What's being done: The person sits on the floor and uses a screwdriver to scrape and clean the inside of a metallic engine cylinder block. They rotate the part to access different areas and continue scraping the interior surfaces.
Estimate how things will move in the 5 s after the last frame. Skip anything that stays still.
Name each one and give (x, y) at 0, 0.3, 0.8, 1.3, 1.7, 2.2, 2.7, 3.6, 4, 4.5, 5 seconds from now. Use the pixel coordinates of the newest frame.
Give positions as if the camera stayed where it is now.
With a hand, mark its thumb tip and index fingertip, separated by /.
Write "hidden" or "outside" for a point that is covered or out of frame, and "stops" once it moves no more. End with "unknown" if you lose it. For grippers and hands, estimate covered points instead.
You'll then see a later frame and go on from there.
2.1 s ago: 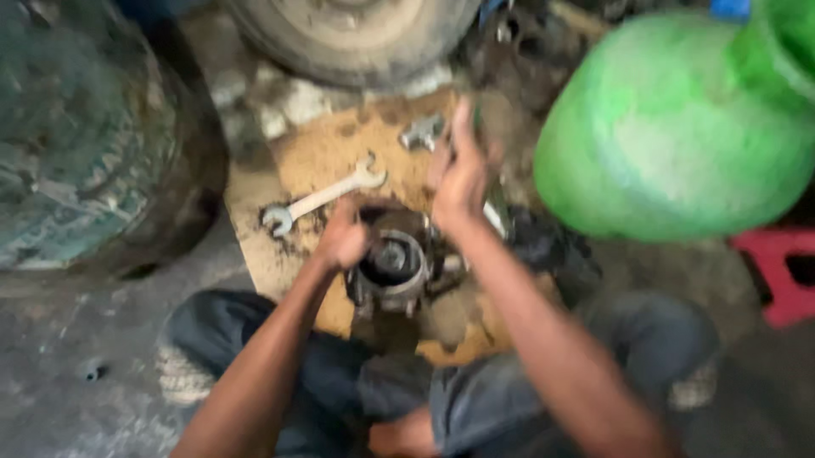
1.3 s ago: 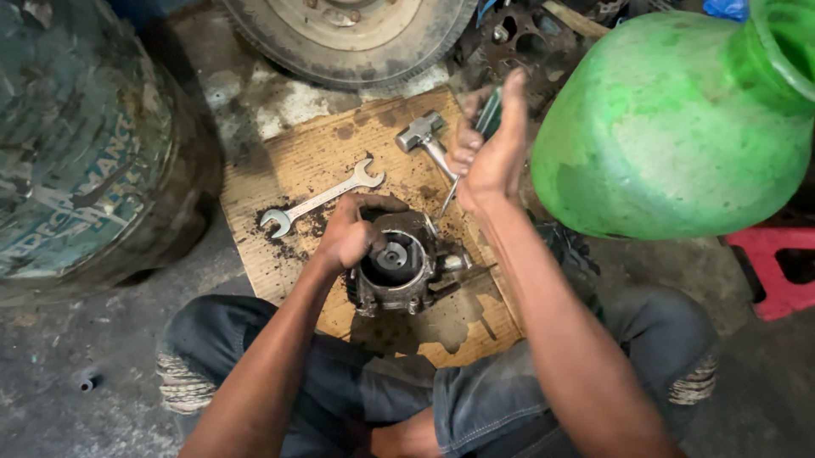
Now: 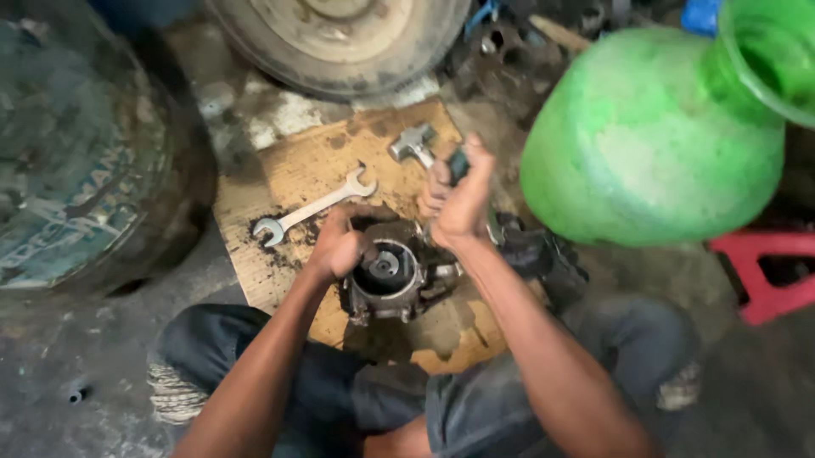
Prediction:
green-handled screwdriver: (450, 178) (448, 175) (481, 150) (452, 186) (456, 176) (454, 175) (453, 176) (444, 174) (445, 171) (437, 165) (435, 169)
right hand: (490, 123)/(458, 162) (492, 110)/(461, 142) (513, 117)/(470, 163) (494, 126)/(462, 175) (498, 131)/(466, 179) (498, 133)/(462, 181) (486, 131)/(454, 177) (487, 124)/(448, 142) (463, 122)/(438, 144) (467, 117)/(441, 136) (463, 130)/(440, 148)

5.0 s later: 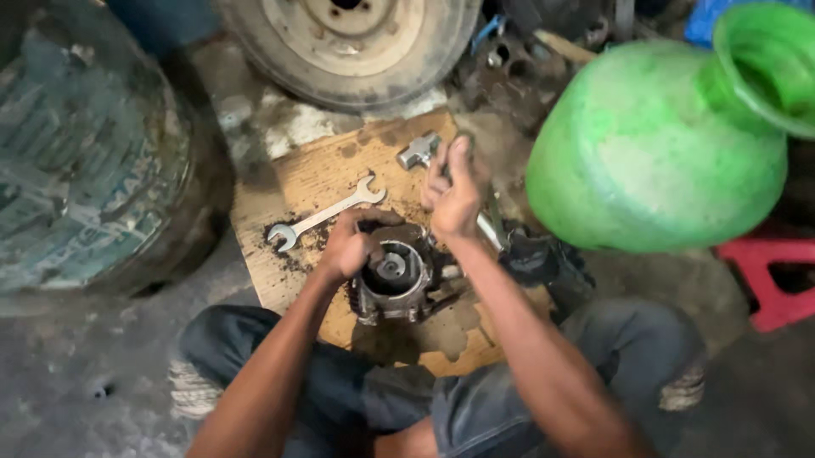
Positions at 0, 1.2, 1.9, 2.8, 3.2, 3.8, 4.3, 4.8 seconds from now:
green-handled screwdriver: (443, 181) (462, 167) (446, 192) (468, 174) (471, 173) (468, 160) (458, 174) (493, 162)
left hand: (375, 246)/(396, 224) (375, 256)/(398, 228) (372, 258)/(396, 232) (397, 264)/(411, 219) (390, 260)/(417, 231) (389, 254)/(411, 228) (395, 254)/(412, 230) (377, 255)/(412, 220)
right hand: (471, 143)/(448, 161) (472, 152)/(450, 161) (468, 139)/(460, 146) (502, 131)/(469, 149) (512, 143)/(472, 161) (499, 122)/(460, 147) (495, 128)/(465, 139) (537, 122)/(492, 149)

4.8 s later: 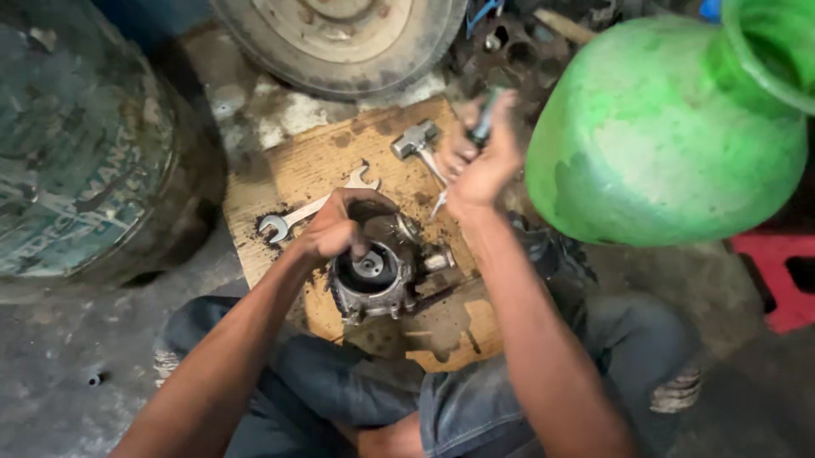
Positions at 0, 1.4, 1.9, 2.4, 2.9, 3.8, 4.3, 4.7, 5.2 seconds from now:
metal engine cylinder block: (377, 270) (397, 294) (399, 282) (385, 272) (383, 271) (384, 275) (391, 266) (394, 264) (400, 257)
green-handled screwdriver: (469, 148) (389, 203) (437, 172) (432, 206) (453, 198) (413, 228) (448, 216) (430, 221) (430, 214)
left hand: (356, 244)/(394, 209) (362, 273)/(409, 243) (363, 268)/(406, 231) (354, 255)/(388, 220) (391, 236)/(377, 217) (387, 226)/(375, 217) (384, 219)/(375, 213) (387, 220)/(385, 217) (370, 223)/(372, 224)
right hand: (512, 105)/(468, 134) (434, 129)/(398, 168) (488, 123)/(436, 166) (456, 162)/(433, 188) (468, 161)/(449, 198) (437, 183)/(428, 215) (449, 186)/(430, 222) (431, 182)/(423, 222) (455, 180)/(439, 213)

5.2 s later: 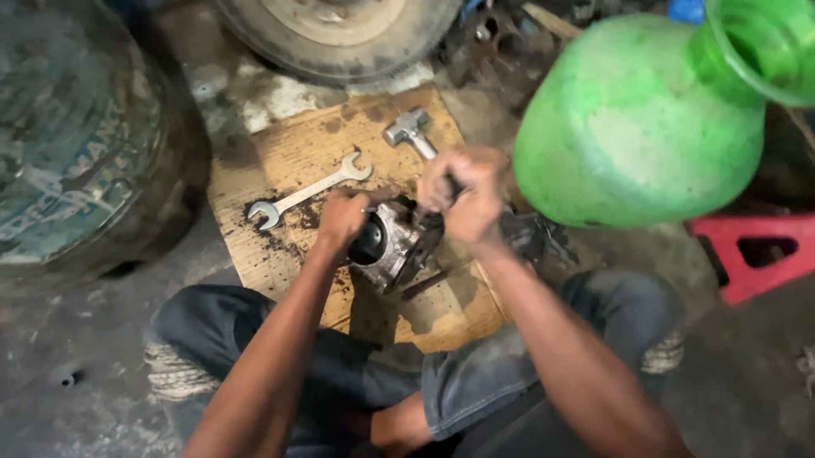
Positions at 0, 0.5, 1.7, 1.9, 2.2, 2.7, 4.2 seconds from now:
green-handled screwdriver: (450, 195) (471, 202) (477, 191) (507, 194) (526, 188) (509, 213) (490, 206)
left hand: (360, 211)/(361, 213) (372, 214)/(374, 208) (397, 189)/(370, 197) (387, 191)/(361, 195) (380, 186)/(358, 195) (376, 191)/(361, 200) (377, 192)/(356, 191)
right hand: (477, 161)/(456, 194) (471, 169)/(450, 204) (527, 153)/(498, 188) (530, 165)/(494, 200) (553, 161)/(512, 199) (546, 191)/(513, 220) (517, 173)/(493, 212)

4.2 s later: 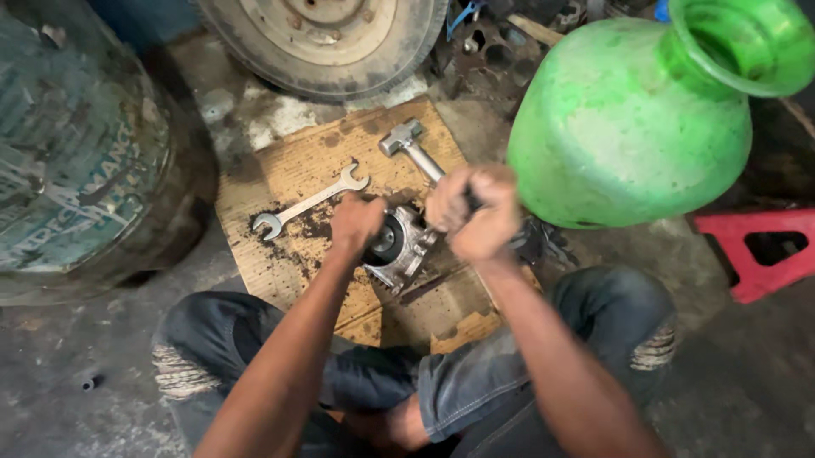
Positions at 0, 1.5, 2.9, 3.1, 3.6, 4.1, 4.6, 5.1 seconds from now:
green-handled screwdriver: (463, 207) (488, 193) (450, 209) (472, 216) (457, 209) (474, 193) (485, 204) (424, 239)
right hand: (485, 176)/(468, 213) (508, 163)/(478, 195) (468, 175)/(452, 203) (481, 204)/(467, 225) (479, 176)/(475, 200) (473, 170)/(469, 196) (490, 168)/(487, 208) (433, 187)/(437, 219)

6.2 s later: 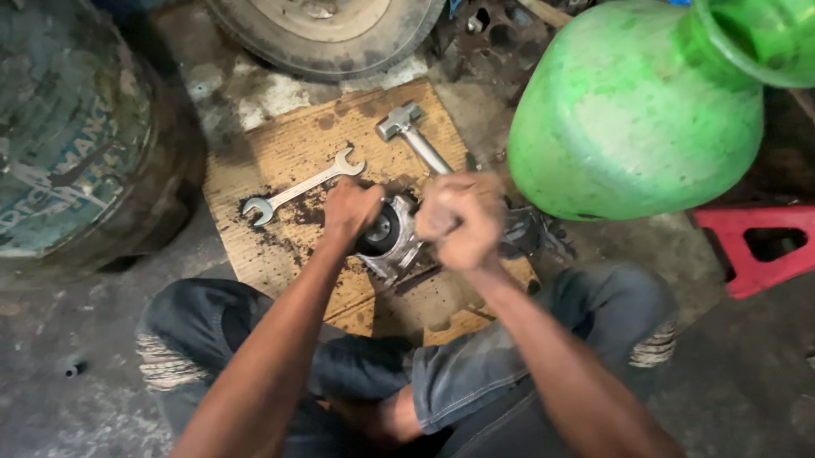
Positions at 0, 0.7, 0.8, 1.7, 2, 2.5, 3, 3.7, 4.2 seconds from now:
metal engine cylinder block: (392, 238) (387, 235) (385, 237) (376, 261) (380, 263) (425, 274) (427, 278) (425, 269) (421, 271)
green-handled screwdriver: (448, 223) (430, 243) (451, 217) (452, 174) (472, 176) (491, 156) (488, 163) (496, 152) (511, 150)
left hand: (375, 190)/(355, 190) (372, 186)/(351, 193) (371, 186)/(349, 192) (350, 264)/(356, 199) (394, 247)/(398, 219) (436, 255)/(433, 239) (439, 245)/(444, 228) (417, 215)/(427, 187) (413, 205)/(407, 182)
right hand: (460, 191)/(461, 221) (440, 208)/(446, 233) (452, 186)/(458, 214) (446, 122)/(443, 120) (485, 102)/(463, 105) (520, 99)/(480, 119) (529, 118)/(485, 153) (527, 119)/(492, 150) (540, 114)/(500, 158)

